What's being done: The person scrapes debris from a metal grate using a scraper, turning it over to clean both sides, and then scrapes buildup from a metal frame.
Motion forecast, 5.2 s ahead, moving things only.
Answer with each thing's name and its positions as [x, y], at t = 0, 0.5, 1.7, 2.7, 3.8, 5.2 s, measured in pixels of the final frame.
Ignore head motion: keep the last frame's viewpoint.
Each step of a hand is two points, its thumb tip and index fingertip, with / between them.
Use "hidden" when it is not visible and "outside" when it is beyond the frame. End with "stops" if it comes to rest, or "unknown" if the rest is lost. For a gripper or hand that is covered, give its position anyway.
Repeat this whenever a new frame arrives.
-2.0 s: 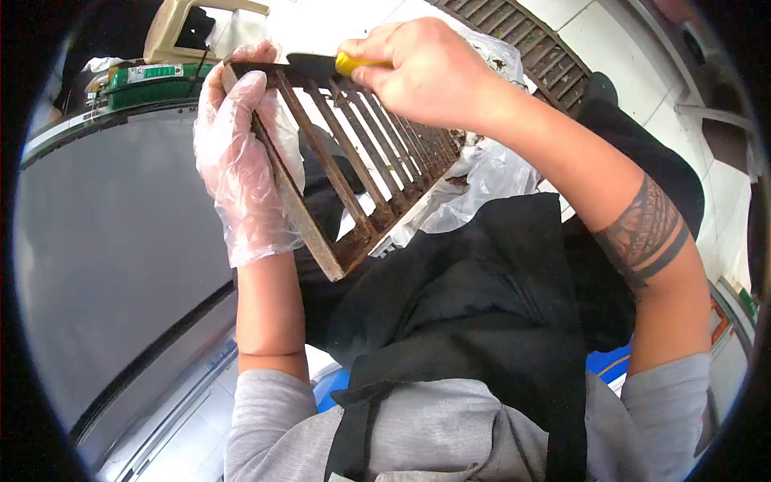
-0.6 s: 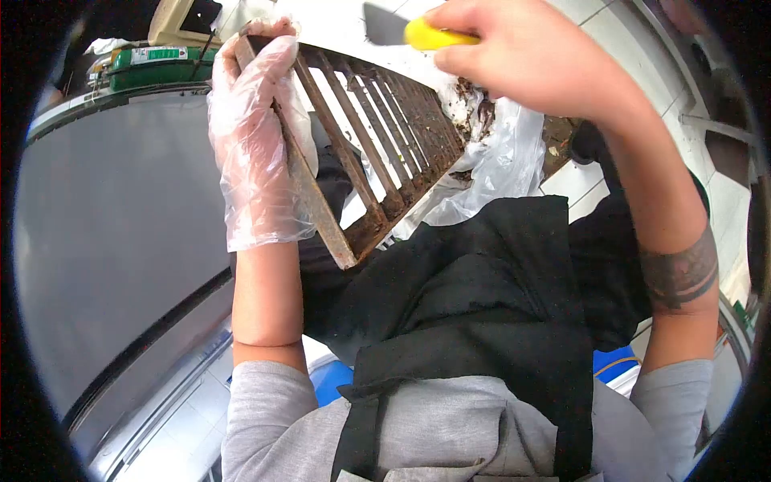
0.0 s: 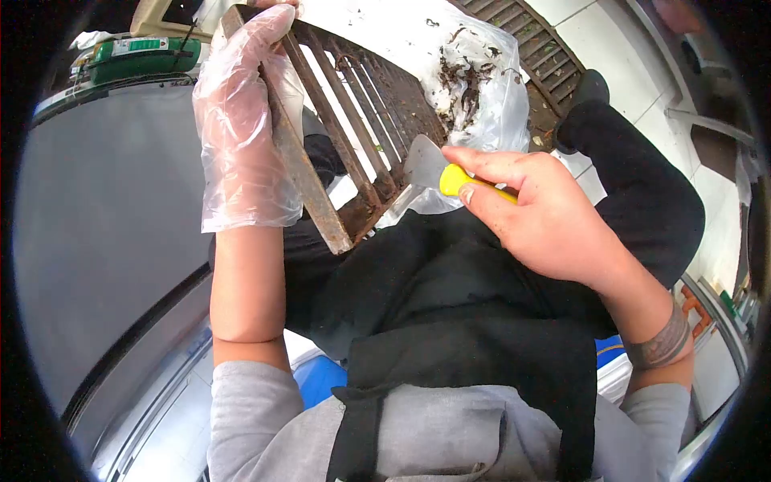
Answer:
rusty metal grate: [343, 114] [336, 112] [356, 97] [370, 94] [375, 104] [355, 122]
yellow-handled scraper: [448, 178] [425, 180] [428, 142] [380, 51] [386, 43] [380, 53]
left hand: [268, 11]/outside [259, 22]/[269, 2] [303, 10]/outside [325, 26]/outside [317, 26]/outside [282, 54]/[296, 3]
right hand: [471, 189]/[458, 165] [453, 213]/[448, 172] [463, 179]/[471, 167] [417, 93]/[423, 100] [414, 86]/[417, 83] [393, 76]/[388, 39]

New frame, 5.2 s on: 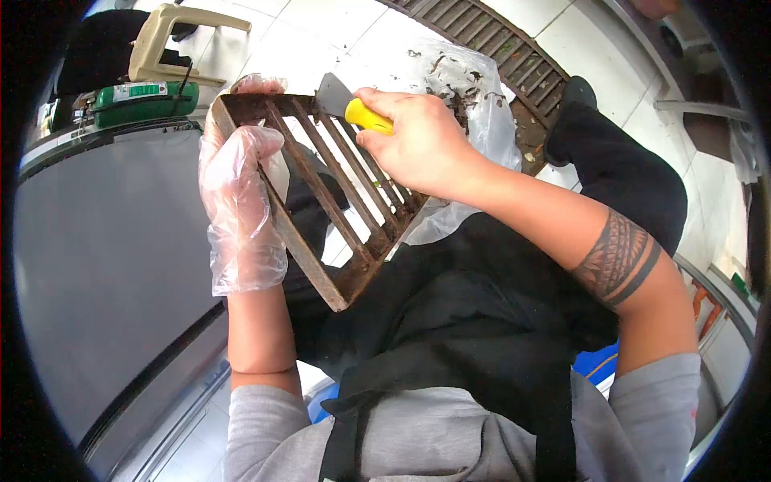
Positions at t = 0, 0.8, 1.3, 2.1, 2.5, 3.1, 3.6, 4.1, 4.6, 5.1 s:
yellow-handled scraper: [353, 110] [358, 100] [348, 99] [368, 137] [349, 107] [359, 92] [437, 211] [424, 222] [431, 214] [401, 182]
left hand: [261, 135]/[267, 82] [264, 129]/[273, 78] [265, 127]/[273, 75] [264, 126]/[269, 79] [266, 125]/[265, 70] [260, 129]/[267, 75] [271, 134]/[277, 120] [269, 134]/[270, 104] [273, 128]/[274, 106] [283, 115]/[287, 93]
right hand: [367, 131]/[360, 94] [378, 110]/[360, 89] [366, 113]/[358, 105] [376, 142]/[373, 133] [356, 121]/[356, 98] [369, 97]/[352, 90] [448, 217]/[431, 188] [444, 231]/[435, 213] [450, 233]/[449, 213] [425, 192]/[426, 185]

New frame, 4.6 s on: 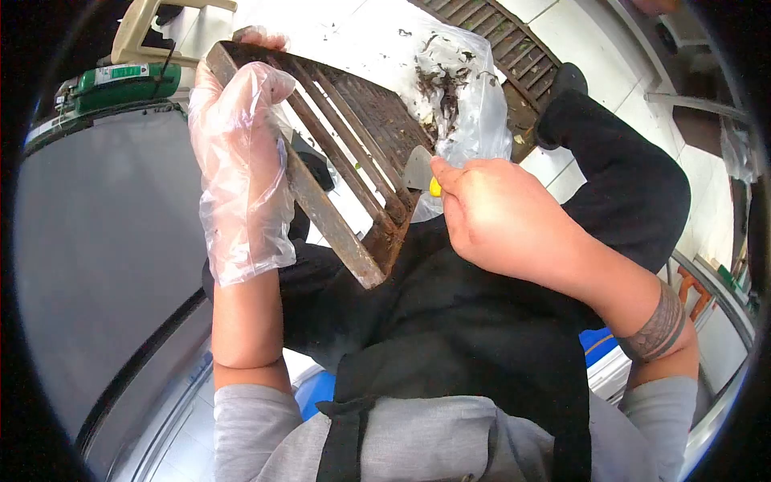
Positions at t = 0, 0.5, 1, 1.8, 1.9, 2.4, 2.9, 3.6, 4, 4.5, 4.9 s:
rusty metal grate: [335, 147] [340, 139] [339, 135] [347, 132] [347, 135] [343, 144] [343, 141] [344, 148] [341, 148] [339, 150] [338, 154]
yellow-handled scraper: [432, 183] [401, 148] [419, 153] [366, 87] [372, 94] [367, 95] [372, 77] [385, 59] [389, 67] [417, 103] [382, 68]
left hand: [266, 80]/[269, 59] [280, 65]/[285, 44] [278, 68]/[278, 28] [281, 70]/[286, 19] [287, 66]/[283, 18] [275, 78]/[278, 28] [265, 86]/[277, 29] [264, 92]/[274, 38] [265, 93]/[270, 37] [264, 94]/[270, 36] [257, 97]/[268, 40]
right hand: [454, 202]/[451, 183] [427, 158]/[427, 152] [444, 175]/[446, 169] [393, 110]/[394, 105] [403, 118]/[405, 115] [387, 102]/[386, 99] [388, 88]/[392, 95] [398, 79]/[397, 83] [400, 74]/[401, 80] [447, 110]/[411, 100] [395, 86]/[382, 65]

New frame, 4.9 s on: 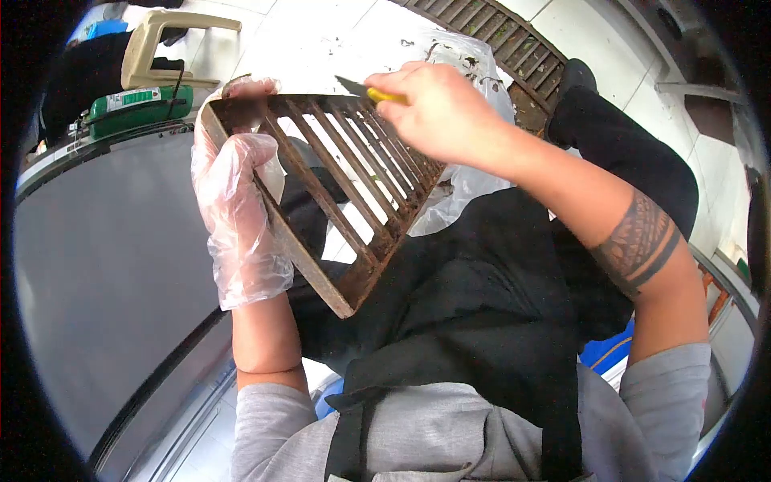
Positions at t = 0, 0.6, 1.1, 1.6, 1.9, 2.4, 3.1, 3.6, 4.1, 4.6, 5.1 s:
rusty metal grate: [331, 187] [328, 186] [318, 185] [323, 179] stops
yellow-handled scraper: [372, 93] [415, 192] [415, 197] [417, 204] [418, 187] [410, 206] [406, 198] [392, 192] [405, 211] [406, 223] [417, 175]
left hand: [251, 143]/[256, 84] [244, 138]/[255, 82] [240, 128]/[259, 88] [246, 134]/[259, 74] [234, 132]/[258, 91] [249, 113]/[246, 137] [227, 124]/[255, 116] [267, 118]/[252, 145] [256, 129]/[267, 90] [245, 120]/[255, 87] [247, 134]/[266, 72]
right hand: [386, 111]/[373, 89] [438, 191]/[419, 183] [437, 195]/[423, 192] [426, 204]/[421, 207] [427, 185]/[412, 181] [438, 210]/[409, 191] [426, 200]/[408, 191] [417, 194]/[393, 177] [431, 204]/[411, 195] [411, 224]/[420, 233] [445, 182]/[426, 161]

